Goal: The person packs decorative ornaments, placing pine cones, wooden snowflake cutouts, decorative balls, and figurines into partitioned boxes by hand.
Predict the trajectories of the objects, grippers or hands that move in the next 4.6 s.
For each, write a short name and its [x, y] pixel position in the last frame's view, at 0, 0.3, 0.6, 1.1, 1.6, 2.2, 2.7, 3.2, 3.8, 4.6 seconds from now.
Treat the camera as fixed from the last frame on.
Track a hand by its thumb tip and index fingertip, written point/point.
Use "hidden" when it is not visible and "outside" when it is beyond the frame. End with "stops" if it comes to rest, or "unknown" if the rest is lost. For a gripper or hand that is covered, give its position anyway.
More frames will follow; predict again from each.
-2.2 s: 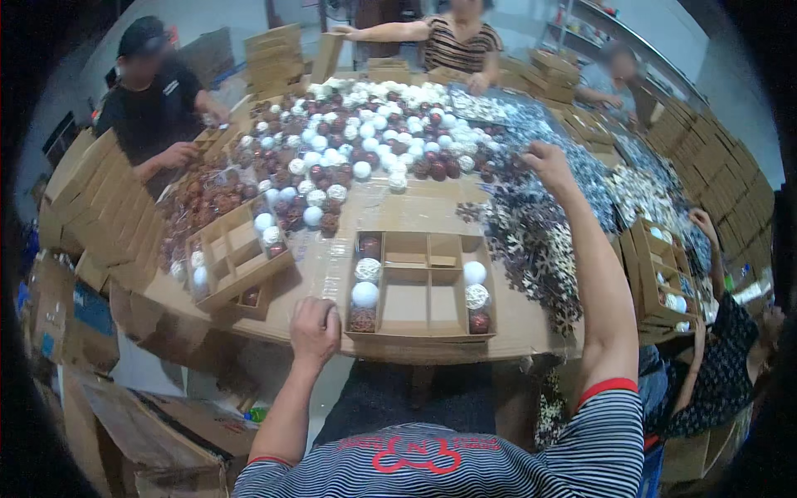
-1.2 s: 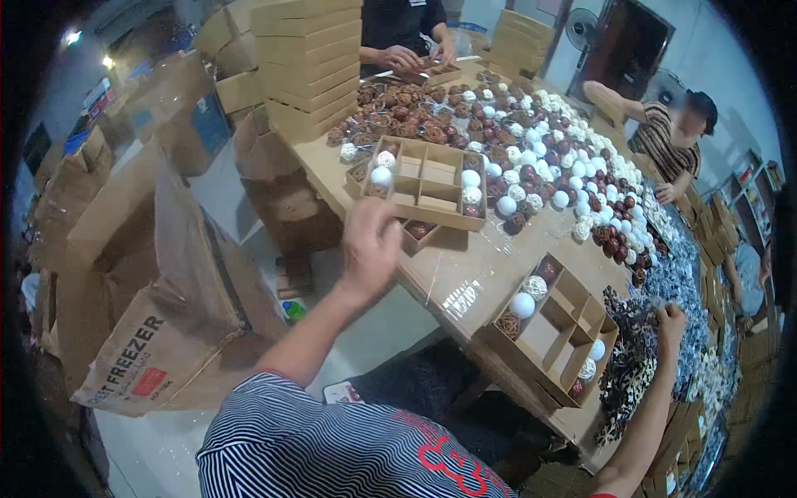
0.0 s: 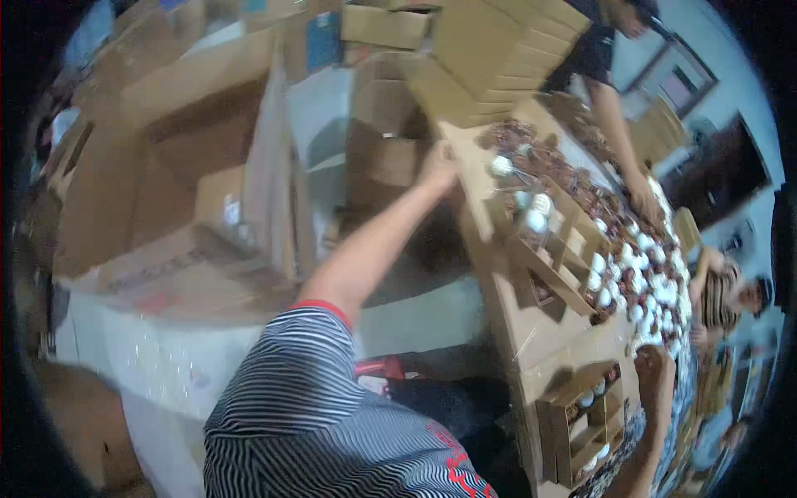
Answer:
partitioned cardboard box: [583, 423] [583, 423] [583, 423] [583, 423] [583, 423] [546, 390] [523, 376] [515, 370] [513, 361] [526, 361]
bunch of dark brown wooden snowflakes: hidden hidden hidden hidden hidden hidden hidden [573, 395] [591, 399] [665, 388]
left hand: [463, 160]/[455, 147] [476, 179]/[465, 158] [461, 190]/[453, 172] [459, 252]/[466, 227] [489, 334]/[507, 306] [472, 334]/[490, 288] [452, 335]/[475, 289] [451, 333]/[476, 285] [460, 327]/[483, 287] [599, 350]/[623, 335]
right hand: [642, 361]/[645, 351] [643, 344]/[645, 337] [625, 363]/[628, 353] [608, 403]/[611, 399] [594, 435]/[591, 432] [547, 407]/[556, 390] [573, 410]/[574, 386] [579, 405]/[581, 394] [605, 408]/[606, 402] [678, 401]/[679, 394]

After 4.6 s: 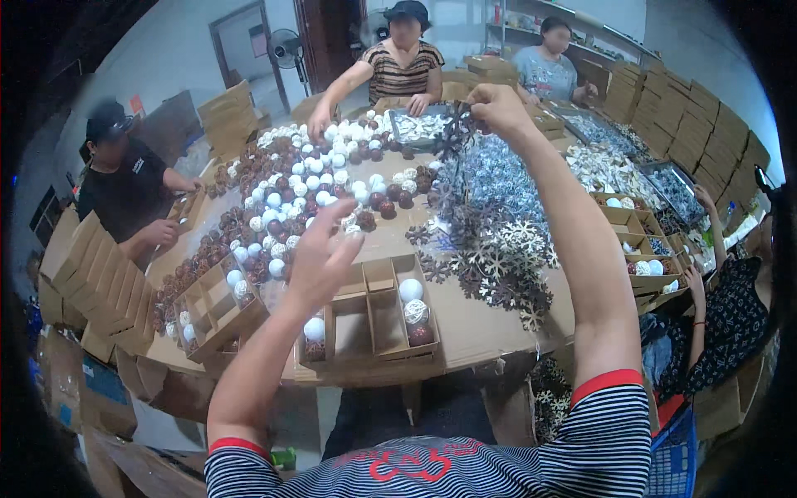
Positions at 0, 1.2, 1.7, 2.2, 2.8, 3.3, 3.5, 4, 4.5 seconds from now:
bunch of dark brown wooden snowflakes: [456, 131] [423, 188] [434, 194] [432, 193] [421, 195] [428, 196] [427, 197] [425, 191] [409, 189]
left hand: [355, 236]/[350, 203] [412, 178]/[414, 176] [414, 185]/[420, 182] [418, 182]/[433, 185] [414, 181]/[416, 179] [415, 192]/[419, 177] [416, 183]/[422, 176] [422, 180]/[420, 169] [407, 179]/[404, 168]
right hand: [474, 112]/[468, 110] [466, 178]/[464, 173] [468, 185]/[459, 176] [446, 184]/[445, 177] [449, 192]/[446, 199] [443, 194]/[447, 191] [434, 193]/[441, 192] [429, 246]/[421, 215] [427, 239]/[429, 244]

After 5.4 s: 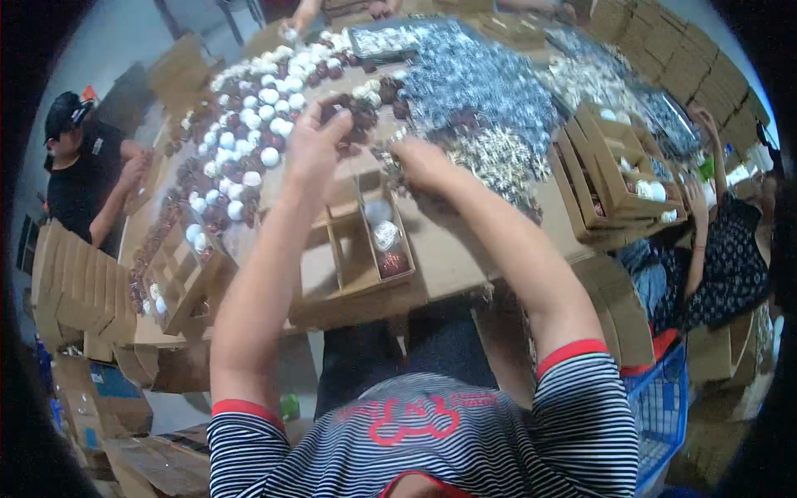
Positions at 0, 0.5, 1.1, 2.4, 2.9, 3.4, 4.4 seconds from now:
bunch of dark brown wooden snowflakes: [350, 120] [350, 122] [363, 140] [416, 182] [424, 173] [383, 154] [382, 208]
left hand: [349, 114]/[349, 101] [349, 115]/[347, 99] [371, 134]/[374, 124] [417, 173]/[423, 158] [425, 150]/[432, 152] [374, 142]/[377, 125] [375, 226]/[377, 182]
right hand: [405, 165]/[394, 153] [424, 124]/[422, 120] [455, 99]/[445, 108] [489, 163]/[481, 159] [439, 164]/[448, 149] [411, 189]/[409, 167] [398, 185]/[393, 195]

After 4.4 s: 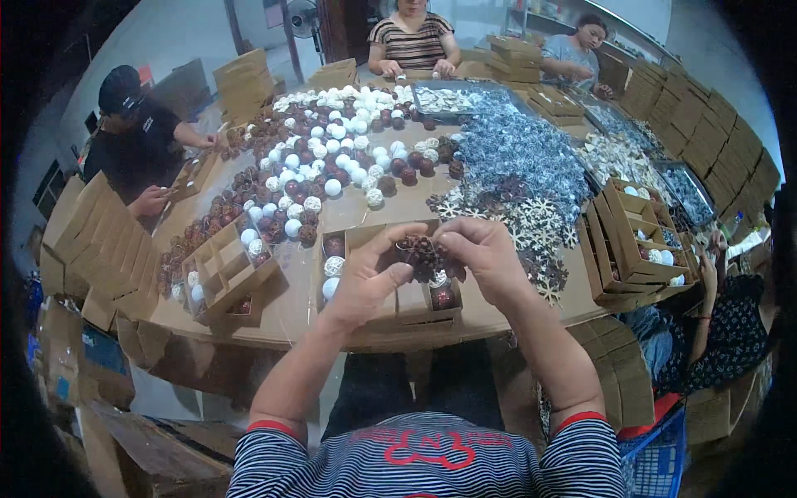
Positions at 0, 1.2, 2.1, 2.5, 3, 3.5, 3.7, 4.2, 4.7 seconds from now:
bunch of dark brown wooden snowflakes: [422, 255] [415, 258] [407, 248] [375, 245] [384, 226] [386, 240] [390, 238] [377, 244] [375, 245]
left hand: [415, 270]/[421, 231] [405, 280]/[409, 227] [398, 245]/[401, 209] [384, 220]/[386, 203] [404, 334]/[402, 314] [417, 337]/[416, 311] [420, 331]/[419, 311] [417, 330]/[419, 308] [415, 337]/[416, 313]
right hand: [440, 236]/[433, 244] [440, 255]/[431, 253] [417, 255]/[409, 248] [389, 237]/[380, 232] [397, 219]/[400, 212] [402, 225]/[408, 230] [405, 227]/[408, 227] [404, 235]/[403, 232] [389, 227]/[385, 224]

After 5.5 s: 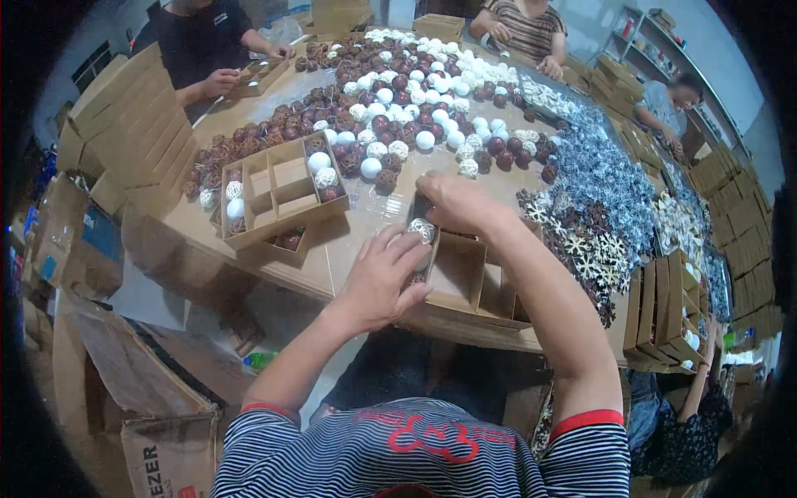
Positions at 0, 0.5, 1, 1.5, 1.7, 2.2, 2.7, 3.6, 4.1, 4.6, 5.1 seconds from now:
dark red glitter ball: [426, 207] [440, 198] [458, 202] [434, 203] [437, 210] [424, 208] stops
left hand: [426, 288]/[423, 247] [440, 284]/[438, 244] [446, 288]/[444, 245] [448, 289]/[445, 247] [442, 289]/[439, 249] [386, 267]/[386, 226] [371, 216]/[375, 195] [368, 202]/[374, 192] [531, 442]/[556, 422] [493, 440]/[493, 429] [490, 439]/[491, 428]
right hand: [436, 210]/[431, 194] [447, 199]/[451, 180] [477, 198]/[471, 197] [445, 214]/[441, 190] [443, 204]/[441, 188] [515, 202]/[511, 198] [549, 300]/[541, 301] [540, 328]/[534, 333] [447, 393]/[449, 388] [382, 388]/[378, 391] [416, 429]/[409, 420]

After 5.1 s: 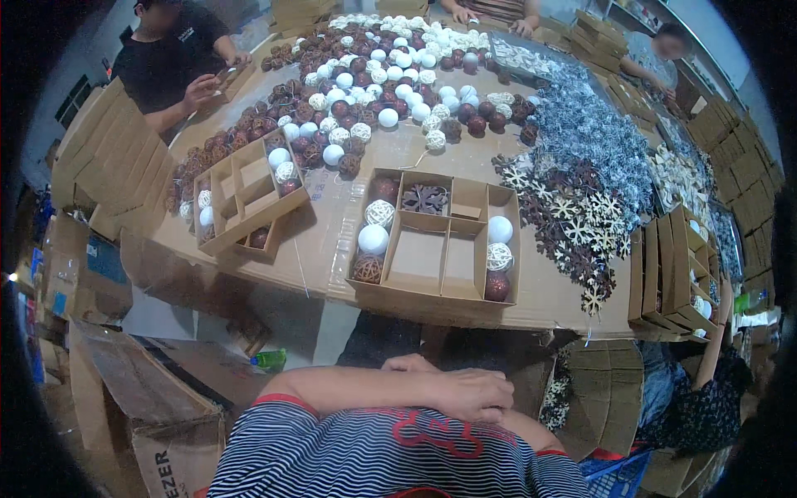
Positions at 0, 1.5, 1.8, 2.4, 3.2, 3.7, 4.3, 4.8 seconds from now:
partitioned cardboard box: [436, 237] [436, 237] [453, 240] [454, 245] [441, 247] [422, 254] [448, 253] [457, 266]
dark red glitter ball: [477, 126] [477, 126] [477, 126] [494, 126] [561, 214] [501, 210] hidden hidden
left hand: [498, 422]/[500, 410] [392, 263]/[385, 226] [368, 277]/[368, 239] [349, 285]/[356, 247] [336, 256]/[344, 237] [307, 261]/[319, 236] [327, 270]/[340, 242] [341, 273]/[353, 246]
right hand: [424, 413]/[418, 405] [532, 146]/[534, 155] [495, 143]/[488, 135] [490, 141]/[494, 132] [543, 209]/[536, 211] [465, 207]/[470, 195] [463, 252]/[485, 203] [479, 283]/[507, 224]

